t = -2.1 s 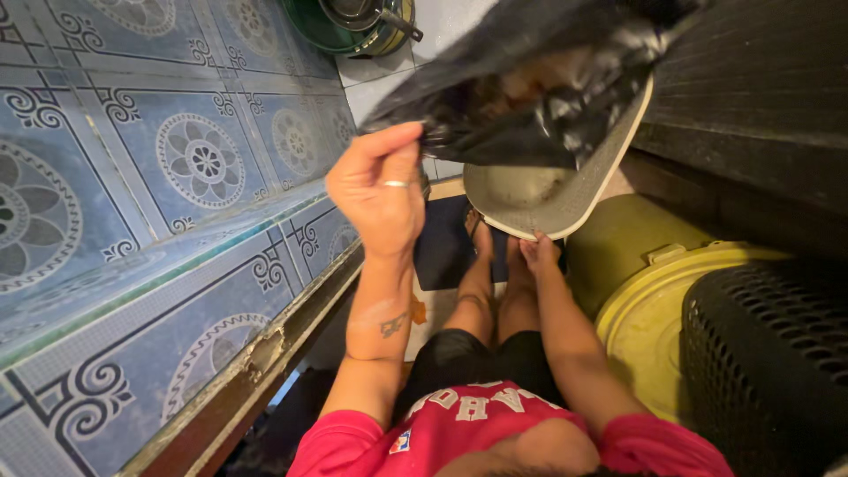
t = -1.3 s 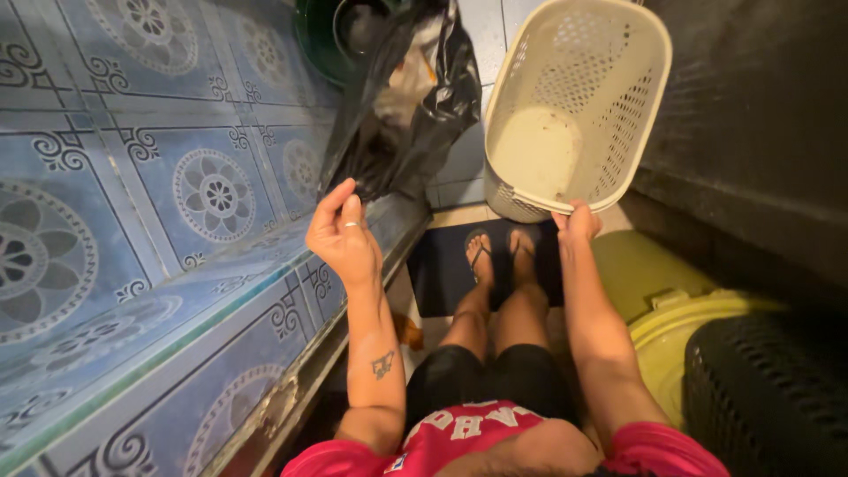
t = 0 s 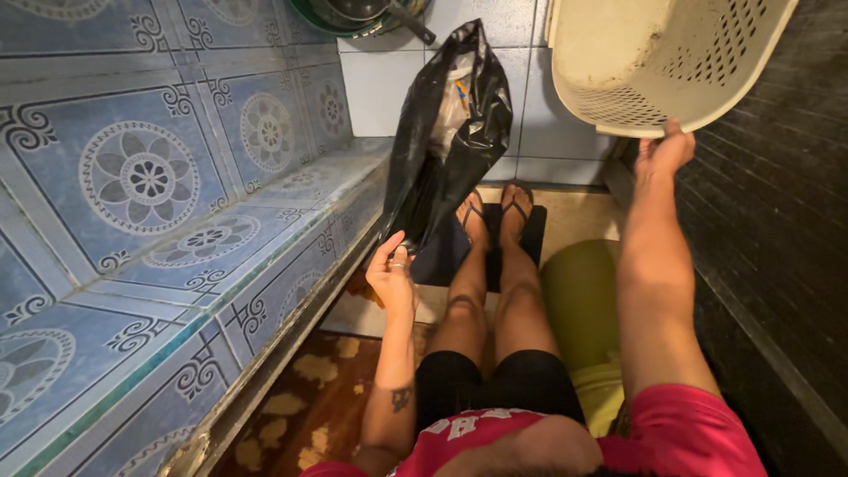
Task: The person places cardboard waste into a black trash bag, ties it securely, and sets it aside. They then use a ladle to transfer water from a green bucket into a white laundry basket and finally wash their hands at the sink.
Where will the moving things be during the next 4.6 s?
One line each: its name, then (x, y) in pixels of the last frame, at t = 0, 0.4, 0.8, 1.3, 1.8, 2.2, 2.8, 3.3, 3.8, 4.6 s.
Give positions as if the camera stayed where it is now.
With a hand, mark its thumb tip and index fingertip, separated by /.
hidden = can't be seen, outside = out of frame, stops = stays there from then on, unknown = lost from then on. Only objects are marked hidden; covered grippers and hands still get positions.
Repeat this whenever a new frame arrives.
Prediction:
black trash bag with mixed rubbish: (448, 130) (452, 150) (453, 159) (412, 164) (361, 143) (334, 97) (345, 46) (341, 60) (347, 53) (364, 119)
white perforated laundry basket: (656, 53) outside stops
left hand: (403, 246)/(400, 233) (404, 256)/(399, 241) (384, 275)/(382, 258) (366, 239)/(364, 227) (401, 187)/(394, 183) (384, 132)/(379, 133) (359, 93)/(354, 100) (353, 106)/(349, 113) (359, 98)/(355, 105) (387, 169)/(381, 172)
right hand: (674, 118)/(677, 109) (521, 157)/(528, 154) (508, 151)/(512, 156) (483, 181)/(485, 180) (421, 167)/(420, 165) outside outside outside outside outside

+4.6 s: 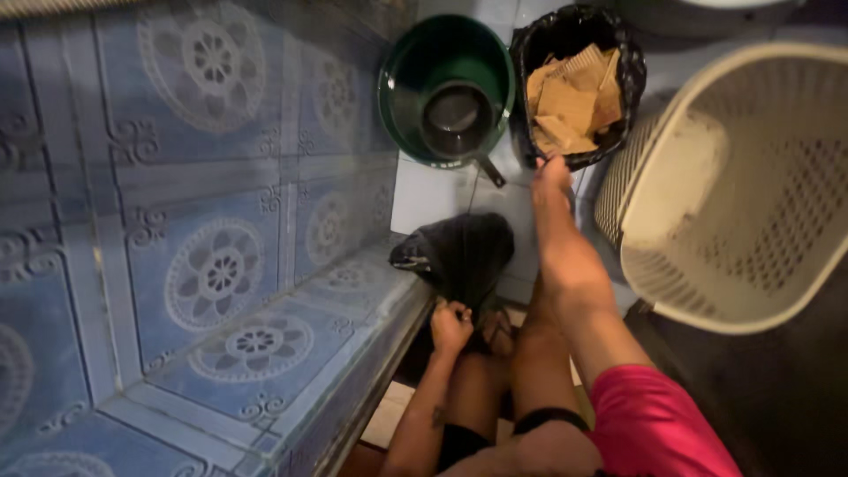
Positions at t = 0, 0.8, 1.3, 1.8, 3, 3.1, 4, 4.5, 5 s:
black trash bag with mixed rubbish: (457, 256) (504, 332) (504, 333) (512, 331) (496, 371) stops
black trash bag with cardboard scraps: (576, 90) (571, 257) (575, 268) (575, 268) (572, 292) (575, 290) (594, 322) (614, 349) (617, 360)
small black waste bin: (576, 95) (565, 240) (559, 254) stops
left hand: (468, 306)/(461, 306) (509, 406)/(506, 404) (486, 398)/(478, 392) (471, 392)/(456, 384) (531, 344)/(540, 343) (535, 339)/(543, 337) (544, 321)/(542, 325) (549, 345)/(549, 341) (531, 376)/(531, 368)
right hand: (557, 148)/(556, 151) (566, 326)/(569, 327) (616, 342)/(608, 337) (631, 317)/(629, 314) (631, 419)/(631, 418) (634, 420)/(633, 420) outside outside outside

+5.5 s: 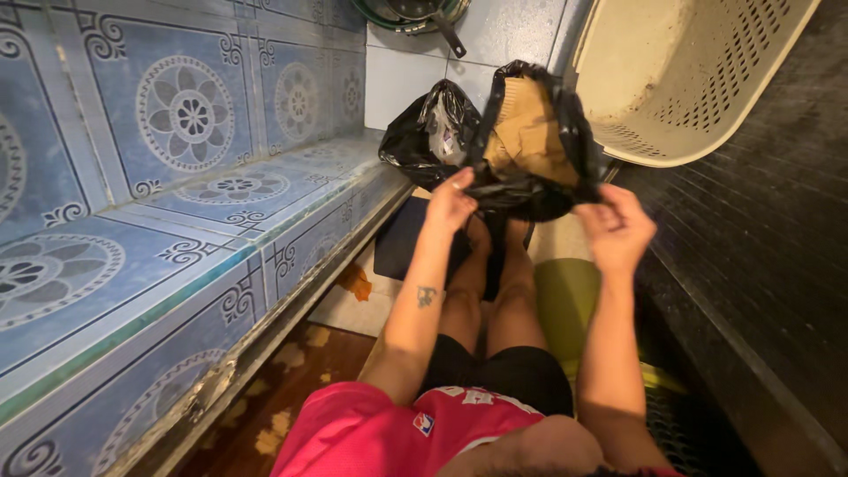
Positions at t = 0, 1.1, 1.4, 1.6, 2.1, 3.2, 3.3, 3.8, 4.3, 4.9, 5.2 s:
black trash bag with mixed rubbish: (427, 133) (427, 133) (427, 133) (427, 133) (427, 133) (427, 133) (427, 133) (405, 134) (397, 154) (422, 153) (407, 149)
black trash bag with cardboard scraps: (530, 139) (521, 155) (520, 160) (517, 161) (544, 153) (512, 147) (515, 146) (514, 104) (438, 124) (461, 155) (466, 161)
left hand: (466, 177)/(470, 170) (478, 123)/(481, 124) (456, 136)/(461, 128) (450, 133)/(452, 137) (508, 187)/(512, 182) (523, 184)/(518, 165) (540, 185)/(531, 169) (415, 162)/(410, 160) (393, 167)/(389, 164) (396, 197)/(390, 170) (402, 209)/(404, 175)
right hand: (580, 206)/(600, 188) (546, 232)/(540, 223) (559, 241)/(541, 215) (571, 246)/(547, 217) (562, 213)/(549, 165) (525, 199)/(554, 157) (521, 177)/(537, 149) (521, 131)/(528, 119) (457, 149)/(460, 139) (488, 197)/(491, 186) (475, 200)/(470, 191)

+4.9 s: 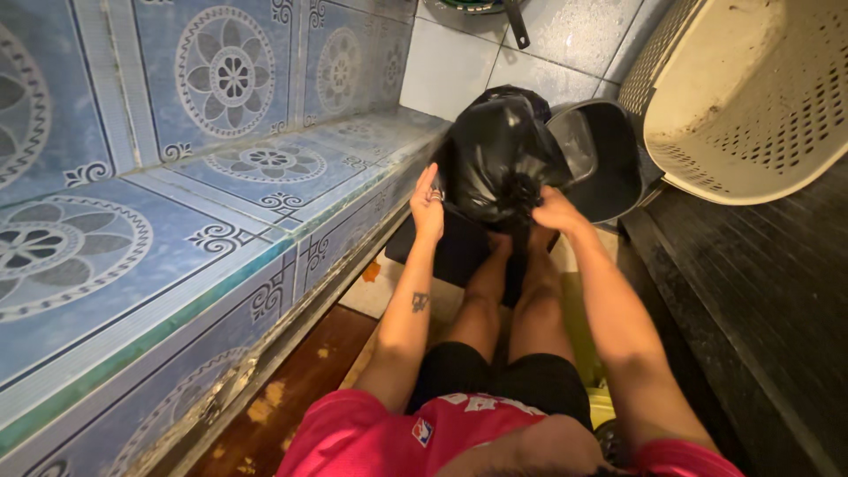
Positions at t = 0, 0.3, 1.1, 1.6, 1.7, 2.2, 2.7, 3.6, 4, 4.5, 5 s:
black trash bag with mixed rubbish: (470, 152) (468, 154) (508, 230) (526, 223) (525, 218) (491, 172) (498, 187) (524, 202) (532, 182) (515, 169) (519, 201)
black trash bag with cardboard scraps: (504, 156) (510, 166) (521, 179) (505, 228) (501, 228) (512, 172) (498, 183) hidden hidden hidden hidden
left hand: (436, 193)/(435, 165) (451, 215)/(462, 181) (425, 299)/(430, 261) (412, 346)/(412, 301) (412, 335)/(410, 292) (366, 212)/(353, 171) (401, 183)/(405, 157) (540, 207)/(542, 195) (552, 205)/(555, 201) (548, 230)/(543, 237) (492, 183)/(491, 192)
right hand: (530, 207)/(533, 195) (518, 209)/(513, 198) (447, 226)/(435, 185) (614, 139)/(624, 135) (613, 136)/(621, 139) (604, 167)/(604, 168) (597, 186)/(596, 185) (575, 213)/(578, 202) (526, 255)/(532, 234) (508, 194)/(519, 184) (532, 231)/(527, 211)

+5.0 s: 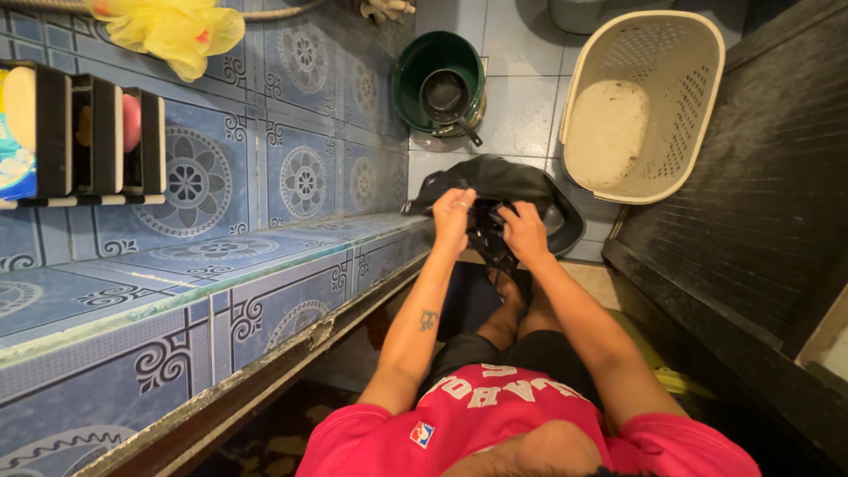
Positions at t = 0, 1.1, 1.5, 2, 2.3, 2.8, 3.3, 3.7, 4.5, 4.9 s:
black trash bag with mixed rubbish: (490, 196) (507, 166) (501, 164) (485, 152) (489, 154) (498, 188) (502, 191) (484, 192) (467, 196) (471, 197)
left hand: (471, 193)/(472, 199) (463, 218)/(446, 181) (499, 222)/(471, 191) (467, 197)/(465, 192) (450, 193)/(446, 188) (452, 191)/(448, 181) (493, 208)/(484, 196) (436, 242)/(414, 208) (450, 207)/(440, 203) (444, 208)/(439, 202)
right hand: (510, 224)/(502, 209) (509, 199)/(509, 194) (497, 198)/(499, 191) (468, 214)/(472, 191) (551, 192)/(571, 142) (498, 208)/(516, 149) (482, 206)/(492, 197) (456, 210)/(460, 193) (420, 238)/(412, 227) (417, 246)/(398, 208)

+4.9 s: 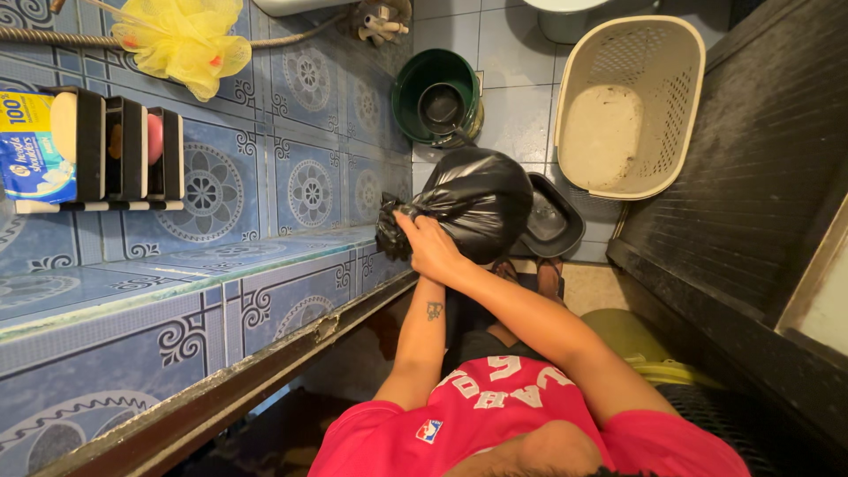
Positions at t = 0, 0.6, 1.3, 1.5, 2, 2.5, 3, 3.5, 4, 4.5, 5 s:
black trash bag with mixed rubbish: (470, 201) (464, 208) (464, 198) (467, 201) (471, 200) (474, 207) (474, 210) (481, 217) (479, 219) (486, 219) (487, 221)
left hand: (446, 214)/(442, 209) (440, 202)/(437, 189) (447, 209)/(444, 198) (447, 209)/(445, 199) (462, 208)/(456, 196) (461, 250)/(436, 194) (468, 237)/(445, 195) (459, 231)/(439, 199) (464, 219)/(448, 192) (471, 215)/(448, 191) (470, 222)/(452, 202)
right hand: (418, 249)/(398, 213) (450, 255)/(454, 170) (433, 228)/(436, 204) (432, 223)/(434, 205) (437, 219)/(440, 203) (443, 228)/(442, 209) (427, 226)/(426, 205) (421, 231)/(448, 171) (426, 233)/(447, 176) (419, 244)/(452, 183) (433, 227)/(446, 200)

